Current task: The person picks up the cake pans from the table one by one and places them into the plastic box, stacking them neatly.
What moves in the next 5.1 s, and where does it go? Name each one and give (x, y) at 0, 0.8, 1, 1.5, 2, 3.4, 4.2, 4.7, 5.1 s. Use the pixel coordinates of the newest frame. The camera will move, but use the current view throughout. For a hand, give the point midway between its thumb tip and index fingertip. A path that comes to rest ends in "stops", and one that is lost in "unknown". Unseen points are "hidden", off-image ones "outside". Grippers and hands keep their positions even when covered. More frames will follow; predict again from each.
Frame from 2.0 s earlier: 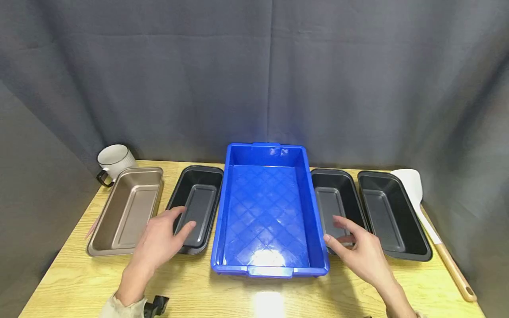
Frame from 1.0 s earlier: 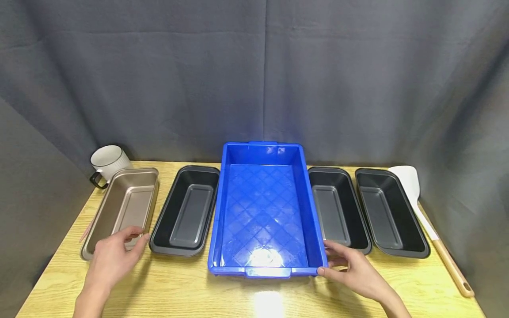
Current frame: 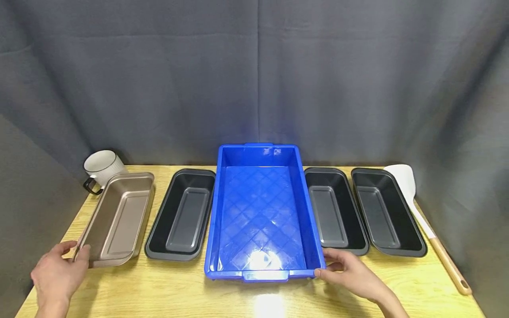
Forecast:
gold loaf pan: (117, 219) (119, 221) (119, 220) (119, 221) (118, 220) (121, 221) (118, 216) (113, 209) (128, 195)
left hand: (93, 240) (100, 256) (103, 259) (102, 257) (100, 254) (107, 256) (102, 245) (104, 240) (115, 227)

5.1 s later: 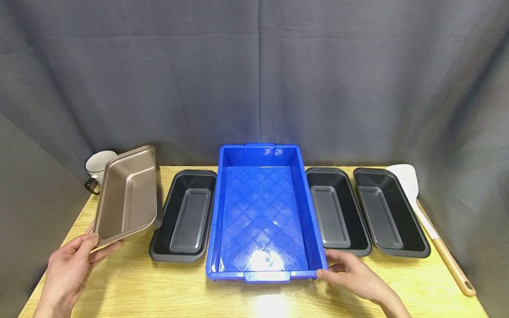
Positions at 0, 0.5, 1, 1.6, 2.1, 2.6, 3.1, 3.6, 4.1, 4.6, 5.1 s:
gold loaf pan: (130, 195) (175, 175) (221, 173) (252, 188) (262, 196) (266, 196) (270, 201) stops
left hand: (117, 228) (154, 211) (197, 202) (227, 212) (238, 215) (246, 219) (251, 230) (252, 232) (222, 210) (172, 216) (149, 235)

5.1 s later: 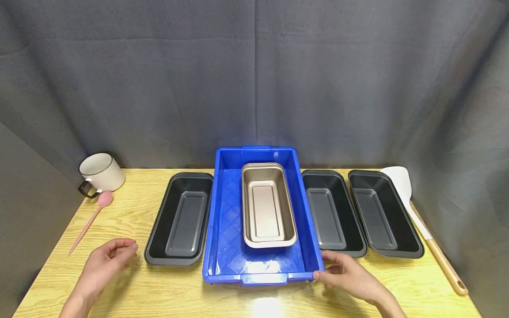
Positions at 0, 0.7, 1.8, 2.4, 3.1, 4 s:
black loaf pan: (181, 218) (181, 218) (182, 218) (182, 216) (175, 208) (181, 174)
left hand: (145, 238) (158, 250) (161, 246) (160, 242) (158, 238) (164, 212)

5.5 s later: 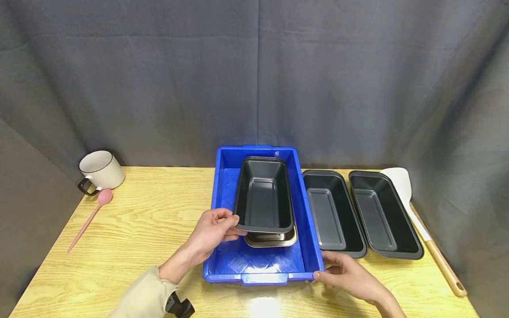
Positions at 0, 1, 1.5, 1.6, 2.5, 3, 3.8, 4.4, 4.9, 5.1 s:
black loaf pan: (263, 194) (267, 202) stops
left hand: (240, 218) (246, 227) (248, 232) (247, 234) (225, 225) (212, 250) stops
right hand: (310, 261) (310, 260) (310, 260) (310, 260) (311, 260) (310, 260) (338, 249) (361, 245) stops

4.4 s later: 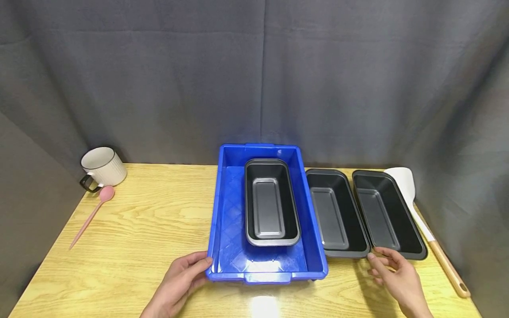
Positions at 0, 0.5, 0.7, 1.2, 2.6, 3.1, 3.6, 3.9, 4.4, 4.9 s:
black loaf pan: (336, 213) (336, 213) (335, 212) (334, 212) (336, 213) (336, 215) (339, 213) (340, 213) (350, 208) (346, 187)
right hand: (364, 245) (366, 244) (365, 242) (360, 243) (360, 240) (359, 244) (363, 240) (366, 239) (376, 235) (375, 217)

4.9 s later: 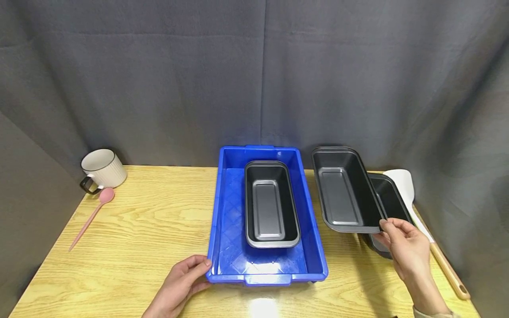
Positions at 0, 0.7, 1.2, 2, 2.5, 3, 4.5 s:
black loaf pan: (346, 189) (309, 173) (281, 186) (276, 198) (272, 202) stops
right hand: (375, 219) (342, 200) (315, 207) (305, 218) (298, 231) (297, 233) (409, 232)

